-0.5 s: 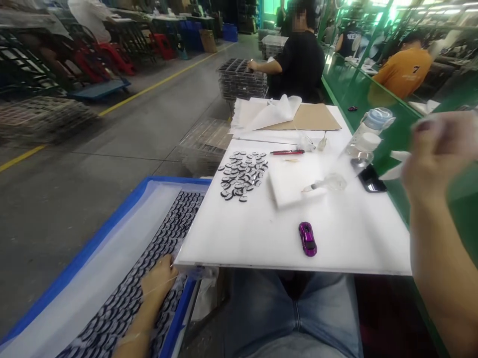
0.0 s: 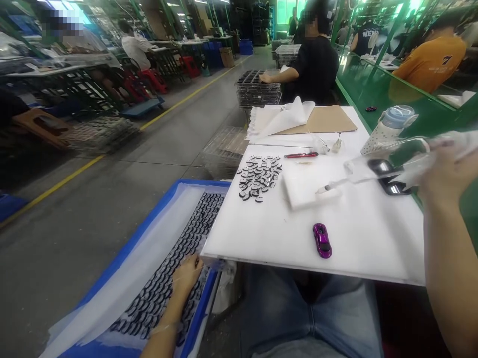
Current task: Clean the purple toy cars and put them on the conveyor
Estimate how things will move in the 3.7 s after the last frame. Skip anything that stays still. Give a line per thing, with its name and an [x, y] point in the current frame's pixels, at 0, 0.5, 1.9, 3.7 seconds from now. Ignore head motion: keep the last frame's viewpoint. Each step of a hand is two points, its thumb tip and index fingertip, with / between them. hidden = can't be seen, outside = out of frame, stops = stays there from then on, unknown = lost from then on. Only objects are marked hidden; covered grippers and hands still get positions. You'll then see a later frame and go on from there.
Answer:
clear plastic bottle with white cap: [390, 161] hidden [390, 186] [365, 161]
white tissue: [417, 169] hidden [413, 205] hidden
handful of small black and white parts: hidden [174, 239] [268, 228] [263, 232]
left hand: [202, 258]/[199, 261] [178, 235]/[179, 253] [275, 225]/[275, 222] [311, 242]/[315, 242]

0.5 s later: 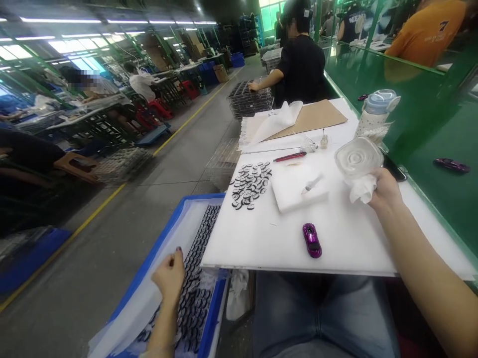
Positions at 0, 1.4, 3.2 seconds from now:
clear plastic bottle with white cap: hidden [375, 175] [343, 154]
handful of small black and white parts: [178, 253] [258, 233] [251, 238]
left hand: [181, 248]/[183, 265] [266, 229]/[266, 227] [299, 243]/[303, 242]

